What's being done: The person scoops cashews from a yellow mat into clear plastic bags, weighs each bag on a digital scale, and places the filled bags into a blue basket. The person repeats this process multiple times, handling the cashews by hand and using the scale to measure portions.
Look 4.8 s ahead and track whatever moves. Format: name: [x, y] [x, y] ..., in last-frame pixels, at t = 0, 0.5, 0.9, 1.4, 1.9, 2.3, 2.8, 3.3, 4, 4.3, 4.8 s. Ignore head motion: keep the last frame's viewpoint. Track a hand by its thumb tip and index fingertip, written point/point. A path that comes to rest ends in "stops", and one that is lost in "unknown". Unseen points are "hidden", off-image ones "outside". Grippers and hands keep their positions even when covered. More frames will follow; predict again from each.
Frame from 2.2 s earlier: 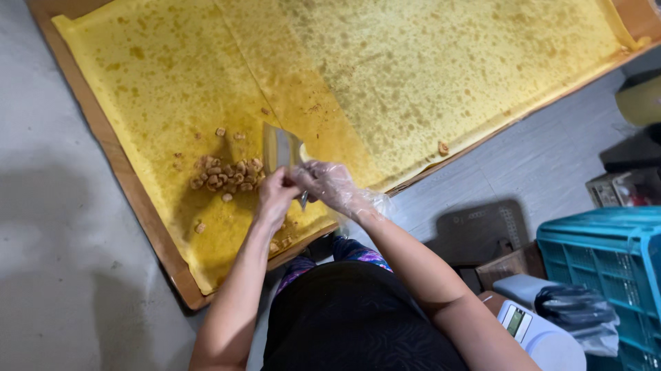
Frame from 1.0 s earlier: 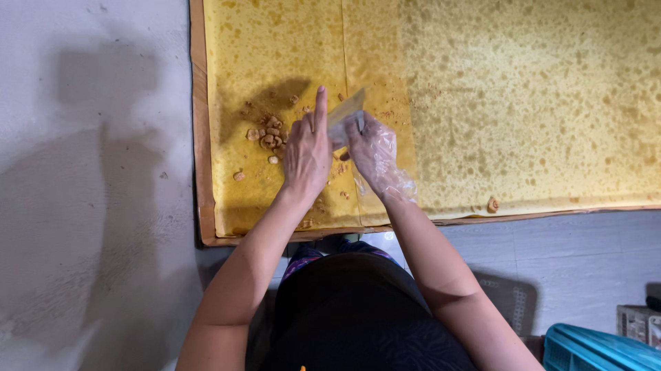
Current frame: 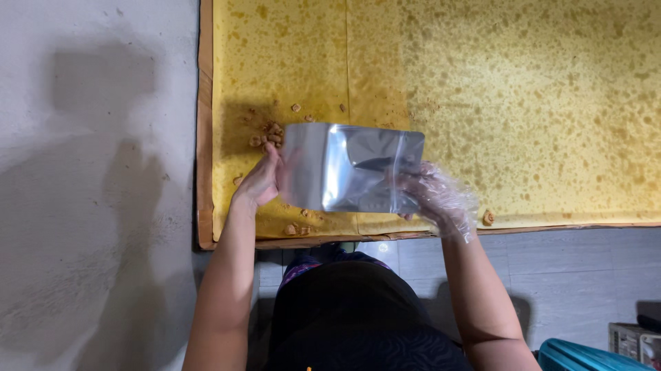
clear plastic pouch: [353, 168] [347, 175] [342, 149] [344, 151] [257, 148] [239, 166] [233, 179] [247, 198] [230, 189] [237, 190] [239, 187]
small heap of cashews: [271, 136] [271, 136] [271, 136] [271, 136] [271, 136] [271, 136] [271, 136] [271, 136] [290, 144] stops
left hand: [275, 146]/[293, 146] [298, 159]/[296, 158] [288, 142]/[288, 135] [286, 150]/[286, 145] [242, 158]/[261, 140] [219, 178]/[234, 153] [214, 192]/[227, 164] [250, 206]/[245, 178] [231, 207]/[225, 188] [234, 203]/[225, 180] [244, 196]/[234, 171]
right hand: [403, 174]/[396, 168] [386, 188]/[382, 183] [384, 175]/[383, 172] [378, 158]/[375, 154] [289, 169]/[283, 154] [295, 235]/[304, 229] [317, 213]/[317, 210] [250, 195]/[248, 179] [270, 153]/[244, 141] [262, 144]/[265, 126] [236, 155]/[232, 160]

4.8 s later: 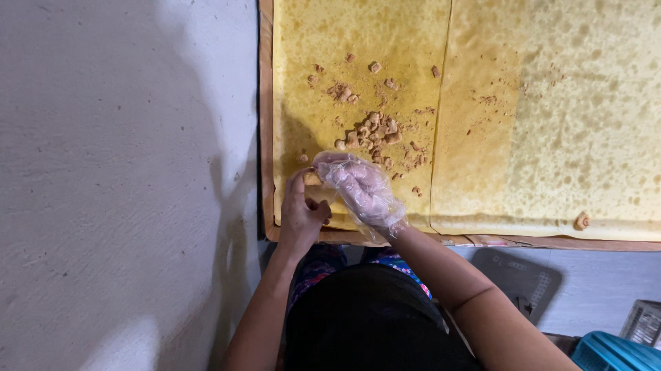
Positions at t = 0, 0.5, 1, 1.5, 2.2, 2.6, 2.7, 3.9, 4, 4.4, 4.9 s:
clear plastic pouch: [318, 192] [309, 233] [315, 159] [321, 137] [319, 158] [322, 151] [320, 151] [324, 150] [331, 154] [319, 156] [321, 157]
small heap of cashews: [372, 132] [372, 132] [375, 128] [375, 127] [385, 129] [380, 126] [380, 126] [349, 141] [326, 154] [317, 153] [316, 154]
left hand: [324, 204]/[312, 171] [299, 254]/[290, 225] [309, 177]/[299, 144] [318, 154]/[310, 117] [302, 171]/[308, 138] [307, 167]/[307, 137] [306, 167]/[306, 136] [323, 169]/[318, 135] [315, 169]/[321, 137] [305, 173]/[308, 141] [307, 177]/[307, 147]
right hand: [332, 172]/[323, 173] [331, 148]/[339, 145] [354, 135]/[358, 124] [358, 132]/[359, 125] [422, 123]/[417, 114] [385, 127]/[388, 116] [380, 134]/[381, 125] [368, 151]/[369, 143] [427, 125]/[424, 117] [396, 153]/[398, 156] [347, 97]/[358, 86]

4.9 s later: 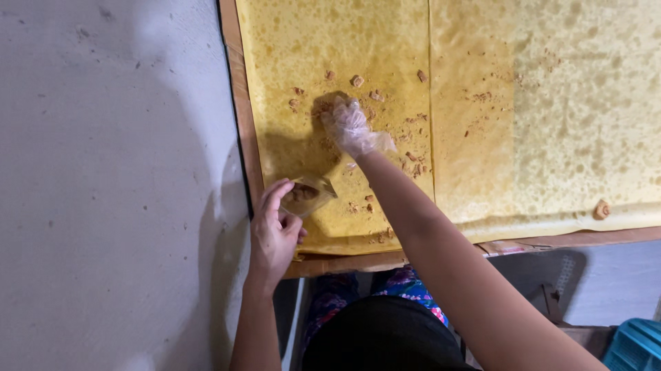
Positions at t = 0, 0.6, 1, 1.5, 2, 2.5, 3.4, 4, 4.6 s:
clear plastic pouch: [307, 195] [307, 186] [310, 168] [316, 175] [350, 175] [434, 205] outside outside outside
small heap of cashews: [301, 194] [301, 180] [309, 167] [317, 175] [355, 181] [453, 215] outside outside outside
left hand: [294, 218]/[290, 186] [294, 208]/[283, 165] [321, 173]/[313, 142] [319, 202]/[318, 161] [364, 214]/[373, 163] [456, 250]/[487, 221] outside outside [459, 201]/[436, 178]
right hand: [331, 116]/[341, 102] [351, 80]/[350, 75] [315, 166]/[299, 143] [382, 182]/[377, 169] [404, 196]/[409, 190] [569, 258]/[579, 249] outside outside [556, 263]/[560, 245]

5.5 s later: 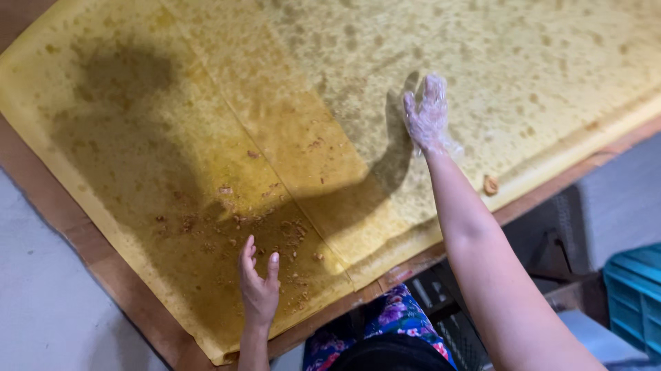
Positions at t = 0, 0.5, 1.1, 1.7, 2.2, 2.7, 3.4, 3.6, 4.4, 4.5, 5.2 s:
pile of cashew crumbs: [258, 225] [255, 239] [241, 256] [236, 262] [254, 262] [248, 265] [258, 272] [261, 268] hidden hidden hidden
left hand: [274, 256]/[249, 239] [247, 282]/[227, 274] [237, 329]/[225, 324] [234, 333]/[225, 328] [234, 331]/[224, 328] [230, 251]/[225, 240] [213, 255]/[202, 243] [230, 251]/[220, 235] outside outside outside
right hand: [405, 98]/[426, 78] [275, 189]/[264, 176] [208, 246]/[189, 232] [190, 246]/[182, 242] [245, 268]/[229, 264] [275, 252]/[263, 241] [309, 280]/[316, 275] [274, 277]/[280, 271] outside outside outside

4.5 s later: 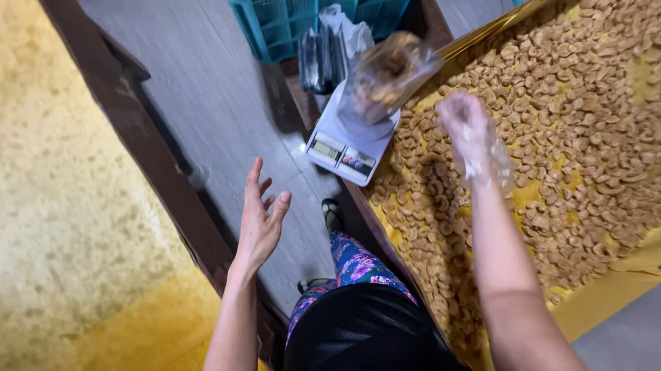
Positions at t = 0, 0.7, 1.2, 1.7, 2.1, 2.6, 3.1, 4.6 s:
white plastic bag: [349, 33] [353, 41] outside [131, 36] outside outside outside outside
left hand: [287, 194]/[255, 162] [272, 130]/[255, 112] [238, 23]/outside [13, 41]/[8, 64] outside outside outside outside
right hand: [436, 108]/[442, 96] [369, 46]/[371, 25] outside outside outside outside outside outside

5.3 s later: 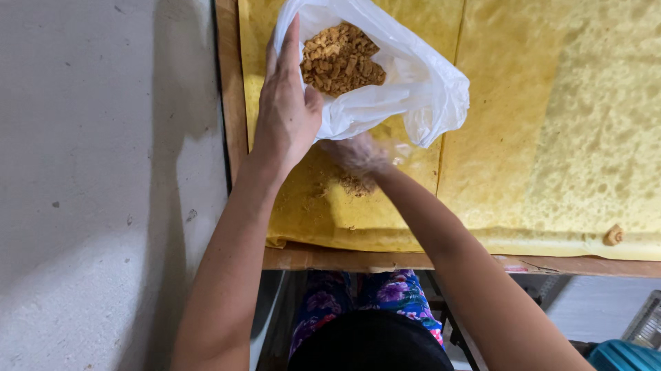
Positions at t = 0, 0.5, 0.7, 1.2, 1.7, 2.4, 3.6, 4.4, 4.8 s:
white plastic bag: [364, 70] [359, 80] [360, 83] [361, 84] [361, 80] [363, 82] [363, 83] [656, 295] outside
left hand: [305, 90]/[286, 13] [297, 103]/[274, 31] [300, 110]/[276, 37] [302, 118]/[280, 47] [306, 117]/[282, 45] [305, 123]/[280, 51] [303, 148]/[276, 73] outside outside
right hand: [319, 137]/[315, 111] [342, 194]/[334, 188] [377, 216]/[379, 174] [336, 177]/[328, 168] [328, 171]/[336, 170] [348, 166]/[349, 152] [337, 84]/[321, 62] [597, 288]/[603, 250] outside

